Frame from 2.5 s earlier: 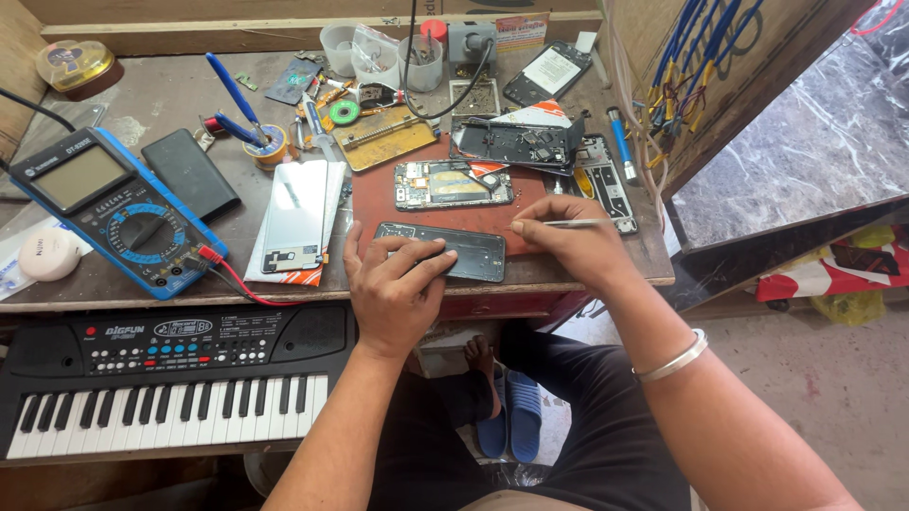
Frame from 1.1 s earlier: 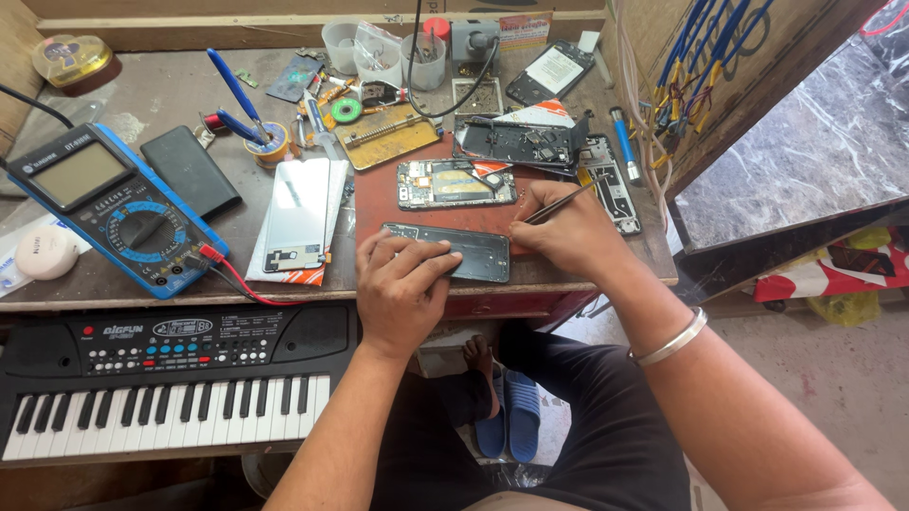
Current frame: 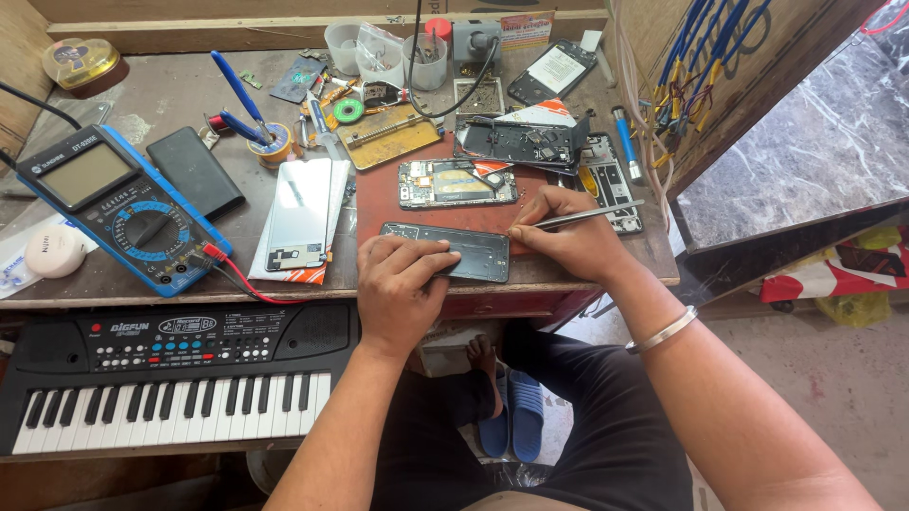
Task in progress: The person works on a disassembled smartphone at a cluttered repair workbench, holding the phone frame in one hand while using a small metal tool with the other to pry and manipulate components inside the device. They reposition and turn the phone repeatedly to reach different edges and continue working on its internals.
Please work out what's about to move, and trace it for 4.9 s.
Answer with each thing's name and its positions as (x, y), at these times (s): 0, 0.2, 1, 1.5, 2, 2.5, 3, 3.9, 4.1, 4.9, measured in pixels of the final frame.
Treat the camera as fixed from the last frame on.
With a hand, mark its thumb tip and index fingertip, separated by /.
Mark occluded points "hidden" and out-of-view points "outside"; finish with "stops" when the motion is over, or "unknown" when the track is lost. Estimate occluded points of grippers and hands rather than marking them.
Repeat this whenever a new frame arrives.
thin metal tweezers: (582, 214) (577, 214) (555, 202) (539, 198) (517, 202) (506, 196) (479, 195) (425, 196) (459, 192) (552, 201)
right hand: (515, 233)/(528, 231) (513, 232)/(529, 231) (499, 230)/(509, 227) (478, 232)/(488, 224) (461, 230)/(474, 222) (448, 228)/(460, 217) (425, 228)/(437, 216) (367, 224)/(383, 209) (409, 224)/(424, 212) (474, 208)/(494, 201)

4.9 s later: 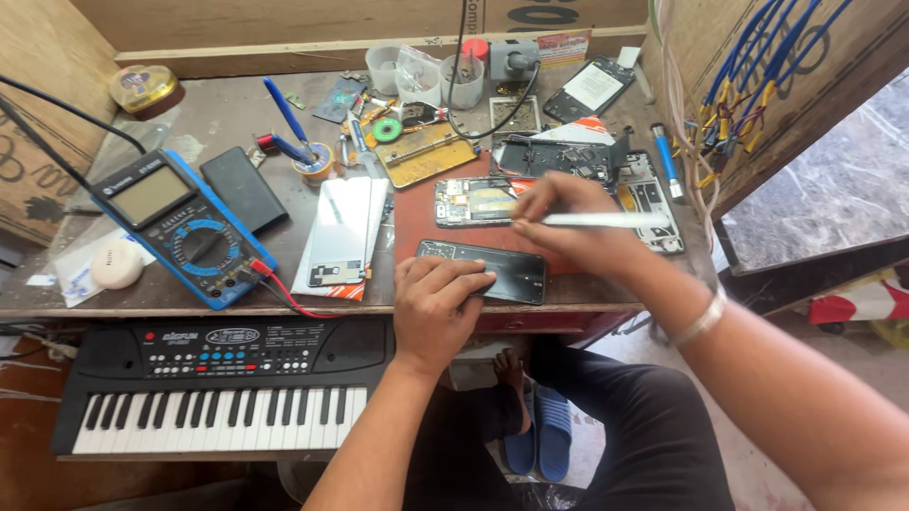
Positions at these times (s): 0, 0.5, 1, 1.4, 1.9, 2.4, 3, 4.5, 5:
thin metal tweezers: (589, 220) (671, 261) (626, 257) (616, 246) (593, 235) (571, 230) (518, 217) (505, 208) (502, 193)
right hand: (509, 226)/(529, 219) (617, 215)/(608, 231) (567, 252)/(568, 255) (560, 248)/(570, 255) (534, 250)/(535, 242) (509, 251)/(504, 237) (460, 242)/(464, 232) (452, 242)/(454, 233) (443, 219)/(442, 213)

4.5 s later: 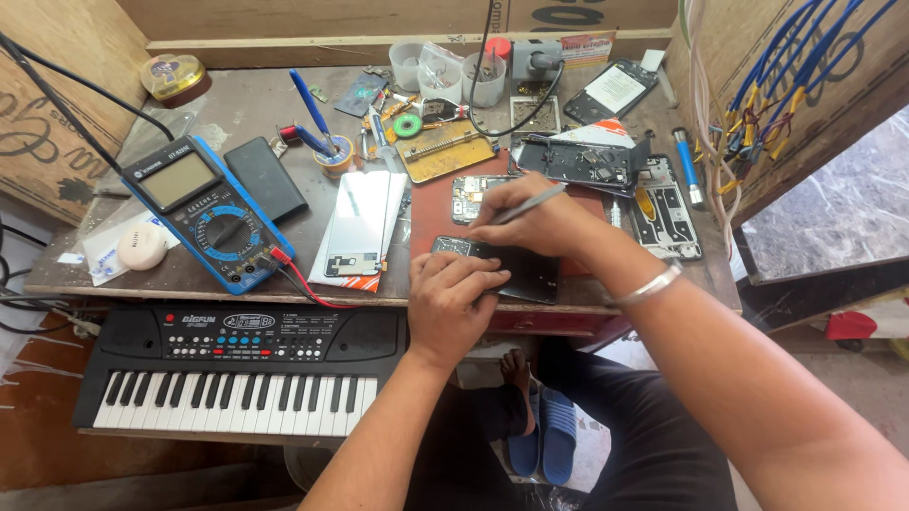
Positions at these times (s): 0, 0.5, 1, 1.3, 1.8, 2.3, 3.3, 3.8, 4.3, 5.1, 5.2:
black smartphone frame: (494, 268) (493, 272) (463, 244) (461, 261) (473, 301) (480, 307) (469, 297) (448, 279) (450, 283) (449, 279) (445, 277)
thin metal tweezers: (521, 207) (519, 192) (695, 273) (663, 264) (579, 282) (576, 281) (565, 268) (575, 259) (571, 267) (569, 273) (565, 272)
left hand: (490, 287)/(502, 277) (485, 287)/(498, 281) (474, 244)/(469, 222) (501, 262)/(457, 233) (514, 302)/(465, 288) (513, 306)/(472, 294) (510, 301)/(462, 277) (491, 286)/(448, 255) stops
right hand: (467, 239)/(469, 230) (459, 216)/(457, 209) (631, 261)/(633, 253) (634, 221)/(595, 236) (535, 268)/(528, 249) (527, 270)/(527, 268) (519, 262)/(523, 260) (524, 254)/(527, 250) (520, 264)/(528, 263) (520, 264)/(523, 261) (520, 265)/(522, 258)

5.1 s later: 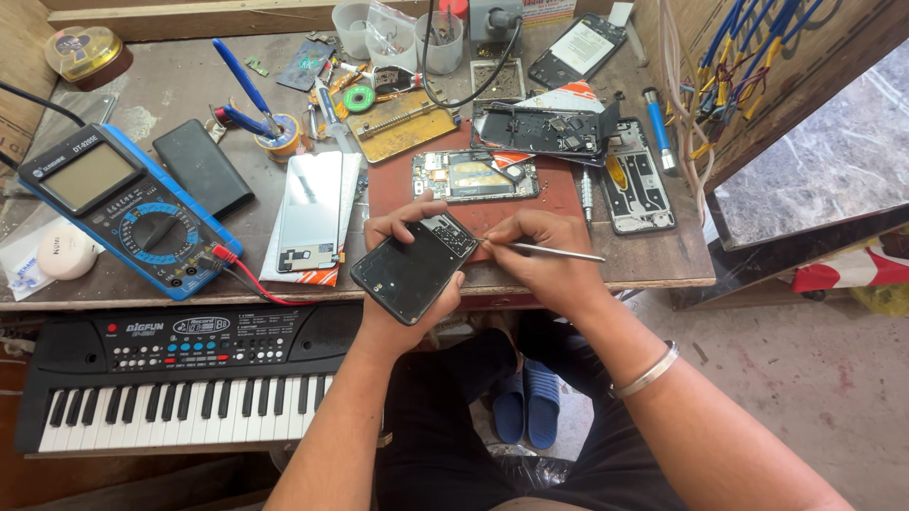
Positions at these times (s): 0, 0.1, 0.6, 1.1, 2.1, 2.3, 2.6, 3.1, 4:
black smartphone frame: (416, 265) (412, 264) (413, 262) (411, 264) (422, 281) (416, 270) (409, 264) (425, 281) (428, 284)
thin metal tweezers: (543, 250) (538, 249) (543, 252) (538, 224) (545, 229) (538, 230) (556, 231) (555, 245) (549, 235)
left hand: (460, 275)/(411, 238) (458, 273)/(412, 237) (459, 274)/(411, 237) (459, 275)/(412, 236) (464, 283)/(420, 250) (460, 278)/(412, 243) (456, 275)/(408, 238) (465, 288)/(420, 256) (467, 288)/(424, 258)
right hand: (492, 244)/(494, 240) (492, 244)/(493, 237) (490, 246)/(491, 242) (482, 233)/(488, 230) (486, 237)/(499, 237) (485, 236)/(494, 236) (493, 227)/(499, 215) (500, 240)/(498, 233) (493, 240)/(499, 240)

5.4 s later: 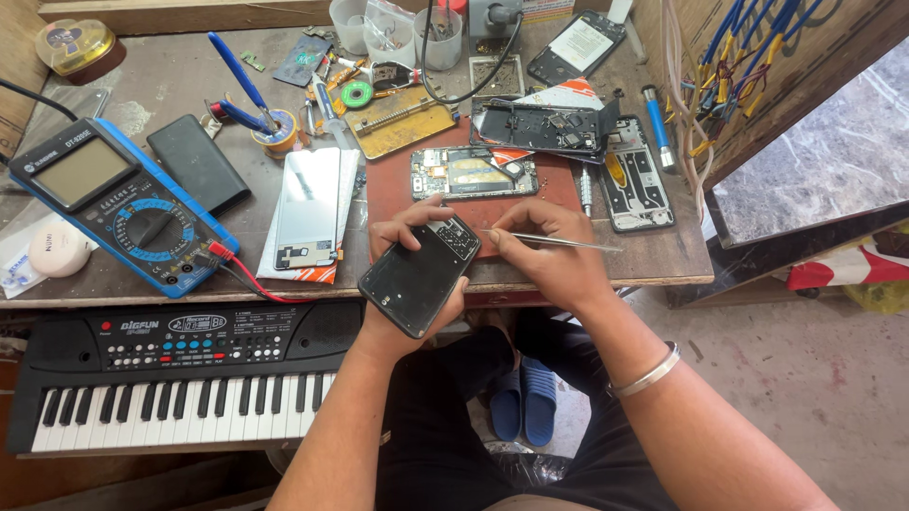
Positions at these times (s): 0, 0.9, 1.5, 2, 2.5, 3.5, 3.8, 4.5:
black smartphone frame: (420, 273) (425, 275) (416, 264) (416, 260) (416, 259) (417, 258) (415, 257) (410, 249)
thin metal tweezers: (551, 240) (550, 236) (558, 246) (549, 244) (552, 245) (549, 236) (548, 240) (509, 212)
left hand: (465, 280)/(419, 244) (468, 283)/(423, 245) (463, 270)/(417, 233) (463, 271)/(414, 231) (463, 271)/(414, 231) (462, 272)/(412, 232) stops
right hand: (495, 234)/(500, 231) (495, 240)/(508, 242) (497, 240)/(508, 242) (490, 241)/(500, 240) (492, 242)/(500, 240) (487, 238)/(494, 235) (488, 241)/(495, 238) (463, 222)/(472, 216)

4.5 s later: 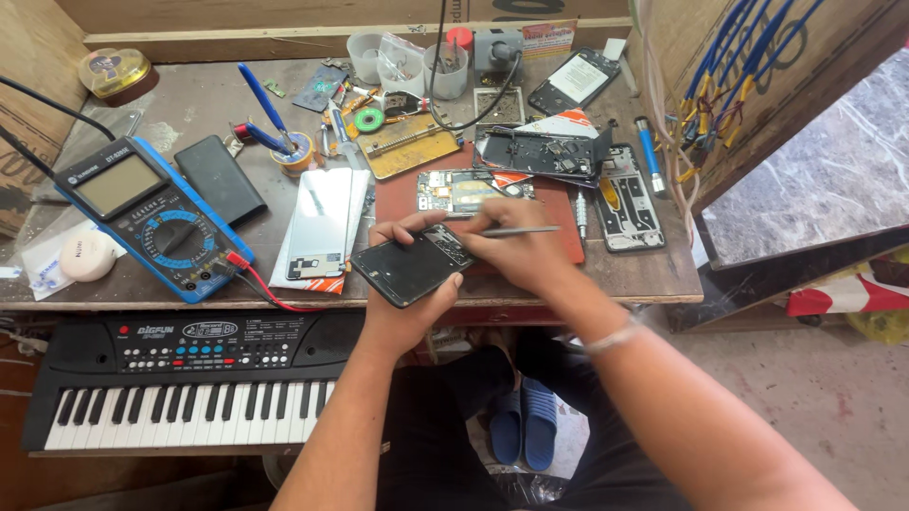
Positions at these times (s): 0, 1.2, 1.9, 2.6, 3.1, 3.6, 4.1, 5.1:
black smartphone frame: (413, 264) (414, 282) (493, 447) (490, 440) (472, 372) (460, 347) (438, 297) (424, 248)
thin metal tweezers: (508, 231) (653, 319) (747, 419) (681, 390) (698, 395) (646, 407) (670, 380) (551, 324)
left hand: (458, 280)/(412, 243) (436, 316)/(410, 226) (396, 445)/(416, 402) (546, 482)/(512, 350) (469, 420)/(474, 314) (500, 390)/(500, 326) (454, 312)/(463, 276) (433, 244)/(424, 245)
right hand: (464, 240)/(474, 235) (593, 283)/(572, 283) (662, 418)/(679, 383) (592, 304)/(630, 329) (594, 348)/(625, 333) (552, 342)/(600, 347) (598, 304)/(601, 324) (499, 311)/(500, 297)

